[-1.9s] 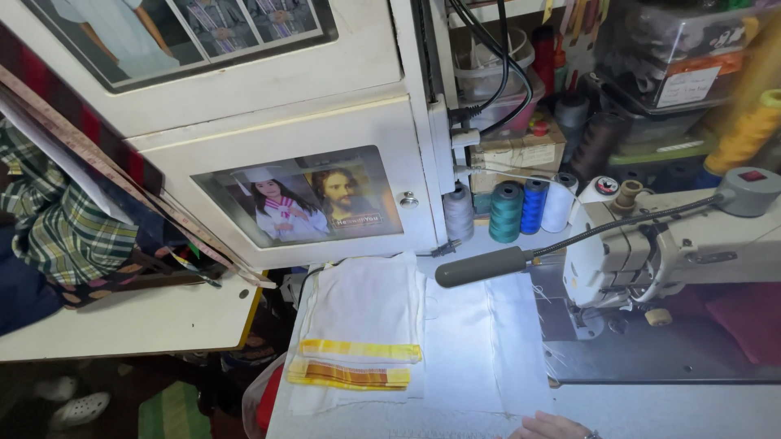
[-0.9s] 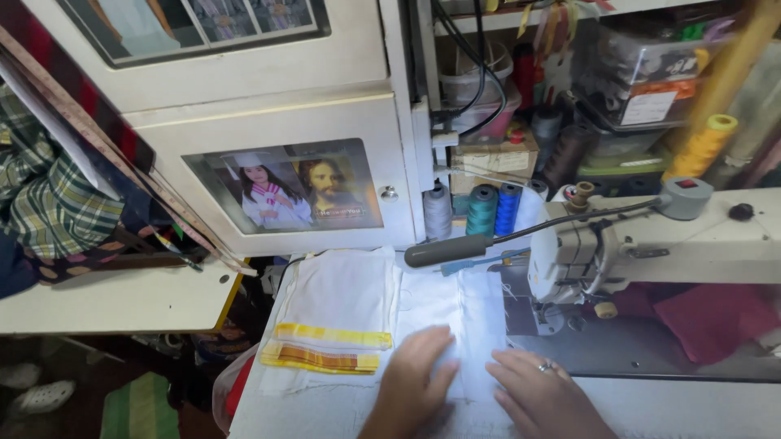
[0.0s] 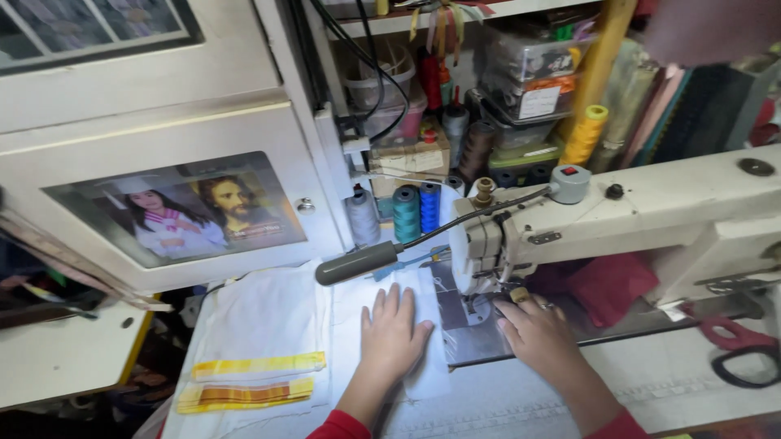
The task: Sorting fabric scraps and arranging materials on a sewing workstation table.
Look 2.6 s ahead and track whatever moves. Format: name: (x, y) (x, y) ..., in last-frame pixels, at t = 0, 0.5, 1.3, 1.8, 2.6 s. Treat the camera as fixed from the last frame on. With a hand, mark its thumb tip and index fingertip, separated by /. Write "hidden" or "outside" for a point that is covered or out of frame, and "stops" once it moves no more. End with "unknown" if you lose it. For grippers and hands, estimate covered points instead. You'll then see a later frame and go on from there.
left hand: (430, 319)/(409, 288) (432, 323)/(412, 294) (433, 326)/(414, 298) (434, 324)/(419, 298) (437, 382)/(413, 336)
right hand: (505, 322)/(499, 302) (506, 323)/(500, 304) (507, 329)/(500, 309) (507, 327)/(501, 306) (417, 313)/(402, 288)

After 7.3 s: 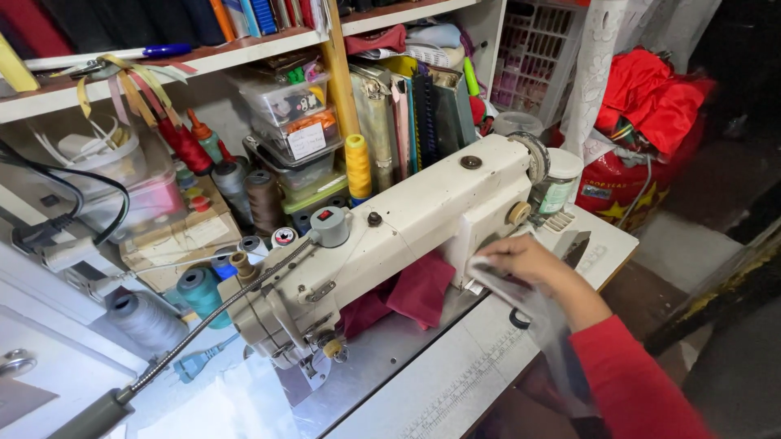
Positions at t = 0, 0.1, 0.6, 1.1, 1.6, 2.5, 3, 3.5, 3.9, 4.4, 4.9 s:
clear plastic bag: (543, 323) (540, 333) (567, 370) (580, 393) (558, 375) (559, 397) (567, 391) (572, 401) outside outside (565, 418)
bundle of blue and orange fabric scraps: hidden hidden hidden (544, 406) (544, 406) (543, 420) (562, 409) (586, 412) (579, 387) (589, 357) (525, 328)
right hand: (490, 262)/(477, 260) (486, 289)/(474, 288) outside outside (536, 412)/(529, 373) (557, 418)/(535, 394) (565, 391)/(560, 373) (609, 387)/(588, 353) (569, 365)/(557, 316) (525, 415)/(532, 369) (558, 334)/(553, 343)

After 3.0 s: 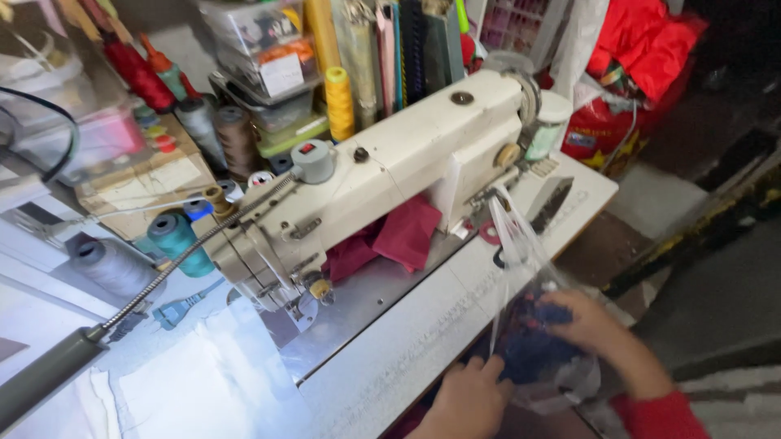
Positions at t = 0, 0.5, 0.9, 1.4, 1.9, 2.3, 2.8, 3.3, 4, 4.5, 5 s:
clear plastic bag: (543, 327) (549, 331) (536, 368) (525, 371) (541, 347) (508, 313) stops
bundle of blue and orange fabric scraps: (539, 339) (566, 334) (562, 301) (573, 266) (522, 216) (341, 266) (362, 319) (385, 343) (369, 366) outside (179, 415)
left hand: (502, 403)/(503, 397) (543, 422)/(530, 329) (588, 325)/(527, 241) (574, 276)/(554, 234) (519, 247)/(495, 196) (369, 286)/(342, 214) (392, 317)/(378, 276) (385, 379)/(393, 343) (380, 361)/(371, 345) (152, 435)/(124, 399) outside/(169, 385)
right hand: (540, 329)/(536, 313) (582, 322)/(565, 292) (547, 302)/(539, 257) (503, 350)/(511, 309) (538, 275)/(533, 284) (502, 202)/(502, 208) (447, 238)/(448, 230) (468, 310)/(447, 286) (487, 236)/(463, 226) (127, 397)/(77, 397) (237, 347)/(208, 330)

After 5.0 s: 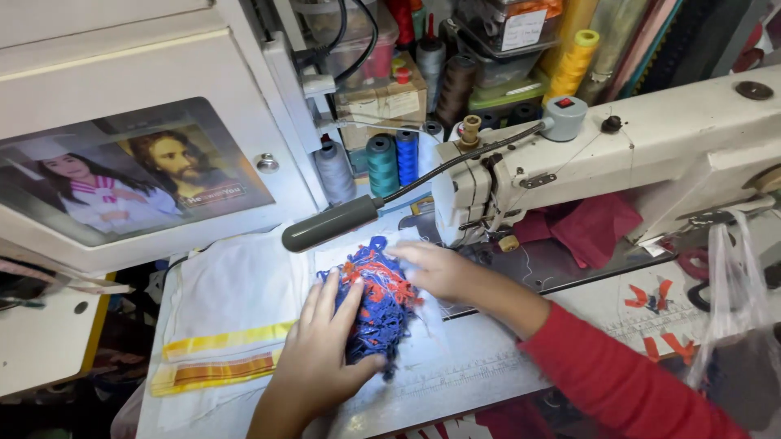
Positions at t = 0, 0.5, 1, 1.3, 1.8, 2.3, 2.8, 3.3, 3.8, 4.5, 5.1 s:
bundle of blue and orange fabric scraps: (372, 305) (369, 295) (391, 308) (391, 308) (391, 308) (380, 321) (372, 301) (372, 301) (372, 301) (372, 301) (356, 314)
small orange fabric scraps: (657, 320) (657, 320) (655, 320) (660, 317) (669, 312) (387, 299) hidden hidden hidden hidden hidden
small dark red fabric scrap: (675, 247) (675, 247) (675, 247) (675, 247) (675, 247) (675, 247) (675, 247) (675, 247) (665, 249) (601, 342) hidden
left hand: (380, 356)/(363, 279) (459, 339)/(432, 276) (593, 397)/(591, 335) (539, 366)/(550, 360) (379, 247)/(377, 246) (364, 259)/(365, 261) (414, 287)/(396, 255) (392, 278)/(383, 251) (395, 335)/(386, 267) (570, 374)/(566, 328) (313, 368)/(310, 327)
right hand: (411, 272)/(389, 248) (686, 337)/(654, 289) (658, 332)/(639, 311) (683, 324)/(663, 308) (658, 286)/(649, 280) (389, 281)/(380, 281) (627, 325)/(609, 318) (652, 281)/(652, 281) (681, 260)/(672, 259) (619, 349)/(622, 342) (390, 308)/(378, 304)

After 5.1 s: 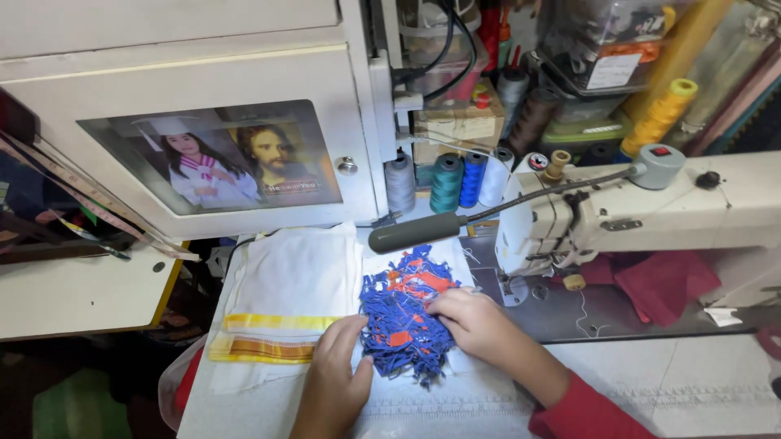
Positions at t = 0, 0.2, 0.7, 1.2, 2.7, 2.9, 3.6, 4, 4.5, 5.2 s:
bundle of blue and orange fabric scraps: (406, 315) (407, 314) (415, 312) (414, 317) (429, 326) (420, 329) (421, 329) (423, 331) (421, 329) (422, 324)
left hand: (363, 356)/(365, 318) (370, 363)/(354, 320) (375, 377)/(350, 318) (400, 362)/(401, 312) (403, 311)/(409, 276) (400, 294)/(398, 268) (404, 284)/(405, 258) (419, 289)/(423, 253) (395, 284)/(398, 264) (395, 289)/(390, 283)
right hand: (441, 316)/(429, 310) (430, 350)/(429, 310) (463, 328)/(434, 309) (454, 336)/(440, 308) (434, 283)/(424, 256) (437, 284)/(412, 268) (426, 298)/(417, 262) (443, 287)/(428, 268) (444, 285)/(439, 272) (444, 277)/(435, 267)

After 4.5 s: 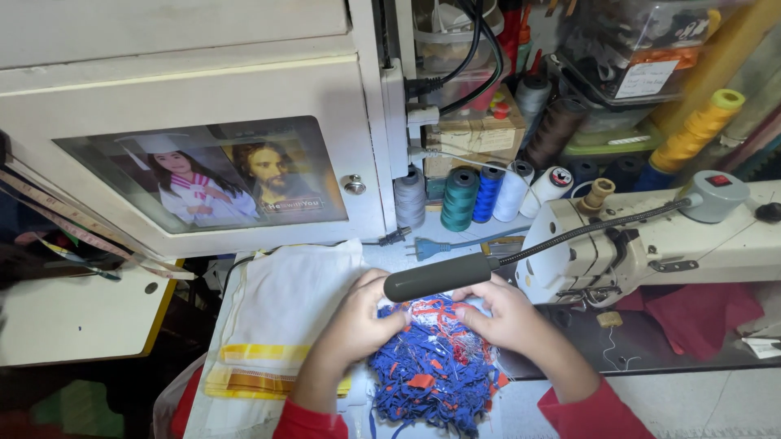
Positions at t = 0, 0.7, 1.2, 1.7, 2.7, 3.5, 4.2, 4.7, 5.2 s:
white fabric square: (433, 356) (433, 356) (433, 356) (433, 356) (433, 356) (433, 356) (433, 356) (440, 384) (439, 380)
bundle of blue and orange fabric scraps: (434, 363) (435, 358) (438, 356) (430, 351) (441, 364) (438, 368) (434, 363) (437, 394) (442, 392)
left hand: (406, 319)/(410, 295) (406, 322)/(400, 315) (406, 373)/(410, 344) (422, 363)/(426, 362) (400, 418)/(401, 418) outside/(357, 420) outside/(394, 424) (412, 428)/(398, 419) (397, 390)/(399, 383)
right hand: (459, 315)/(452, 299) (460, 307)/(449, 295) (480, 363)/(459, 342) (454, 393)/(445, 383) (512, 414)/(487, 426) outside (424, 400)/(433, 400) (425, 377)/(423, 361) (416, 351)/(422, 344)

